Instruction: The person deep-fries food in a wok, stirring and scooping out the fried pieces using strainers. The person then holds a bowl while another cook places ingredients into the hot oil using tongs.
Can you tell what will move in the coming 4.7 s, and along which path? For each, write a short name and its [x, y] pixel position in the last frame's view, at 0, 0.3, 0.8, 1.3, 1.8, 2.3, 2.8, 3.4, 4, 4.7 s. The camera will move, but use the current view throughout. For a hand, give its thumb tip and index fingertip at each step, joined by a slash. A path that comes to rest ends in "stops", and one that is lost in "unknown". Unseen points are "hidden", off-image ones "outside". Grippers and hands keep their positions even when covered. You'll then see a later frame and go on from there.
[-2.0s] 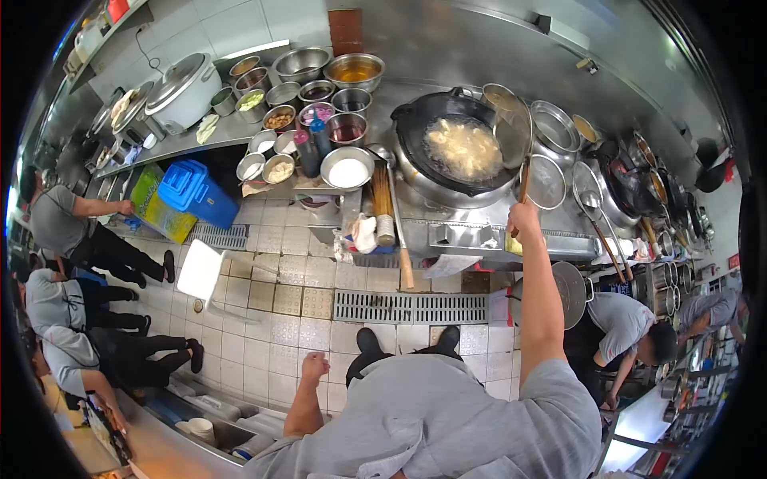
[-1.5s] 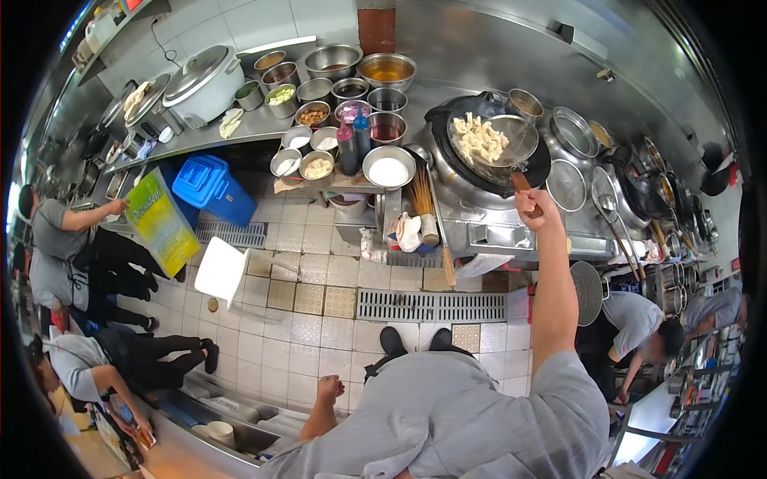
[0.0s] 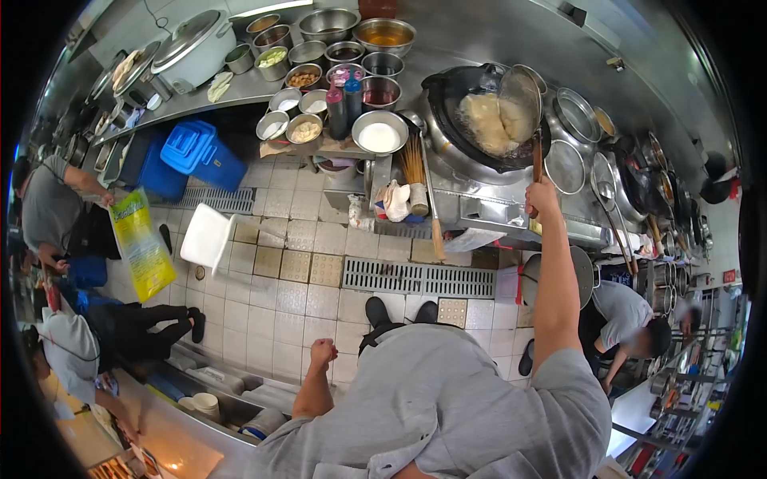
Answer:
large wire skimmer with wooden handle: [527, 120] [547, 118] [537, 125] [539, 131] [539, 112] [500, 127] [494, 134] stops
white hand towel: [472, 239] [472, 239] [472, 239] [472, 239] [472, 239] [472, 239] [472, 239] [472, 239] [472, 239] [468, 260]
left hand: [330, 339]/[331, 341] [338, 343]/[339, 346] [334, 328]/[335, 330] [330, 333]/[331, 333] [331, 343]/[332, 344] [329, 341]/[330, 342] [334, 350]/[336, 351] [359, 374]/[355, 375] [379, 373]/[373, 376] [458, 288]/[446, 287]
right hand: [531, 188]/[532, 184] [555, 188]/[556, 183] [551, 209]/[550, 196] [546, 204]/[544, 194] [546, 165]/[551, 158] [465, 180]/[488, 171] [480, 225]/[486, 213] [496, 254]/[496, 249] [504, 254]/[502, 246] [475, 268]/[469, 271]

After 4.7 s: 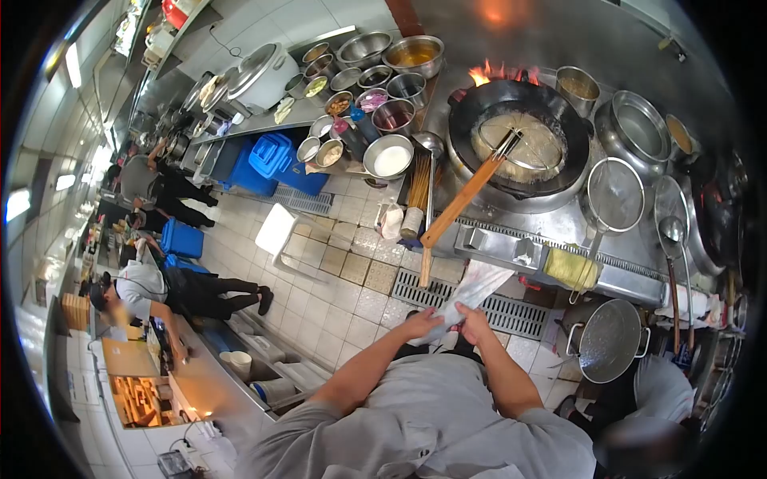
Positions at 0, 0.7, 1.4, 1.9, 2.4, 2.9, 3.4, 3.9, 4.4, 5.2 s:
white hand towel: [472, 293] [473, 291] [507, 286] [496, 273] stops
left hand: [439, 319]/[434, 316] [445, 331]/[436, 330] [329, 336]/[330, 335] [287, 335]/[290, 338] [242, 308]/[243, 311] [244, 298]/[246, 303] [249, 280]/[251, 284] [256, 228]/[257, 233] [264, 268]/[270, 267] [251, 335]/[257, 355]
right hand: [459, 303]/[457, 304] [461, 294]/[461, 305] [472, 317]/[486, 320] [390, 332]/[395, 332] [268, 154]/[276, 143] [283, 138]/[296, 127] [265, 200]/[269, 203] [287, 289]/[292, 292] [282, 313]/[284, 313] [234, 330]/[238, 328]

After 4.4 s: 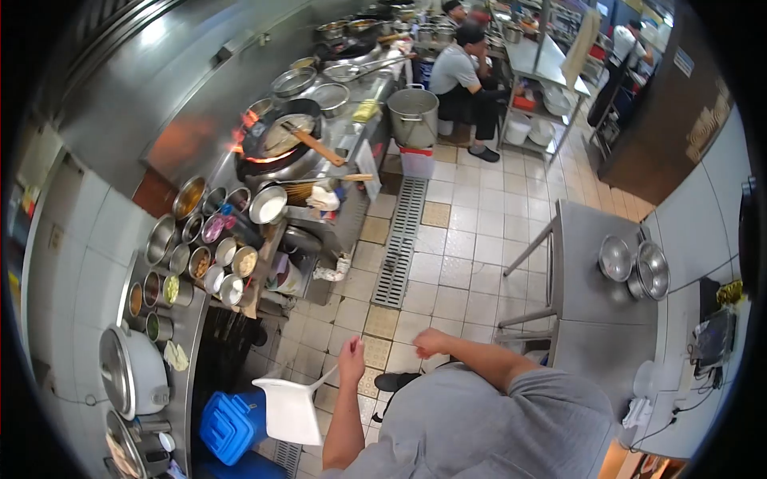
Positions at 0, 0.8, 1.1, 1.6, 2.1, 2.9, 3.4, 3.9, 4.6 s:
left hand: [360, 344]/[358, 340] [444, 283]/[471, 281] [551, 298]/[558, 291] [678, 363]/[700, 336] [686, 385]/[717, 351] [642, 389]/[696, 384] [527, 409]/[569, 399] [389, 415]/[388, 413] [371, 385]/[375, 381]
right hand: [423, 348]/[423, 347] [447, 304]/[438, 286] [504, 286]/[501, 284] [511, 344]/[512, 348] [499, 336]/[500, 339] [496, 331]/[497, 333] [503, 340]/[503, 342] [495, 344]/[495, 346] [468, 331]/[470, 334]

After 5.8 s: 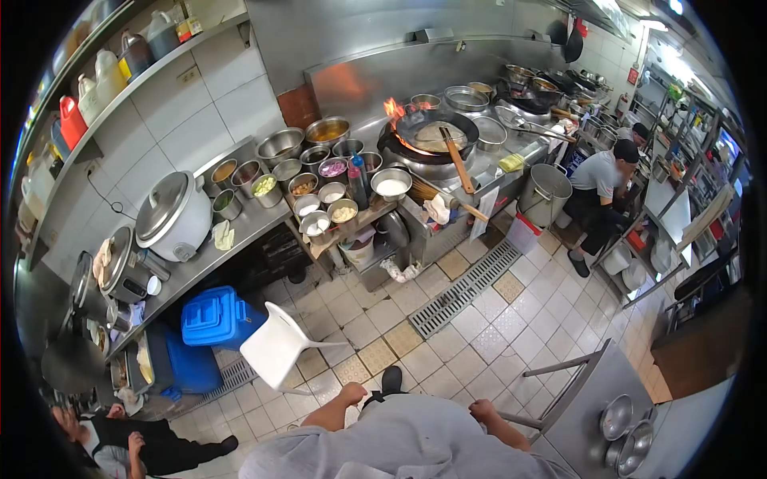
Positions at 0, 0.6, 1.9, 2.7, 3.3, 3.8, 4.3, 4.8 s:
left hand: [363, 396]/[365, 396] [362, 388]/[368, 391] [363, 388]/[369, 390] [396, 363]/[404, 359] [443, 356]/[454, 352] [459, 346]/[476, 346] [494, 354]/[508, 362] [496, 348]/[500, 358]
right hand: [467, 412]/[467, 413] [467, 406]/[465, 409] [475, 389]/[475, 389] [532, 247]/[506, 255] [429, 392]/[424, 365] [489, 418]/[499, 403] [456, 406]/[448, 390] [510, 376]/[510, 361]

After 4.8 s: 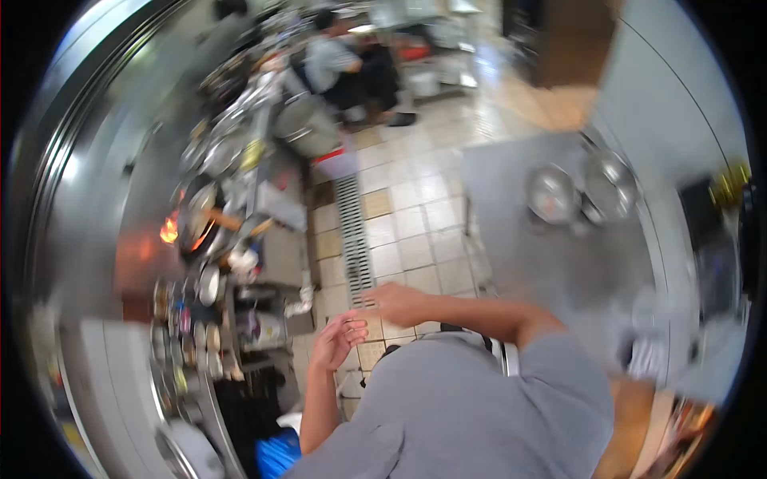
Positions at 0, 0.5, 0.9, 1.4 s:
left hand: [336, 320]/[353, 318] [363, 378]/[368, 386] [318, 281]/[325, 286] [318, 302]/[321, 311]
right hand: [379, 317]/[360, 312] [437, 283]/[438, 287] [430, 240]/[436, 241] [341, 172]/[343, 165]

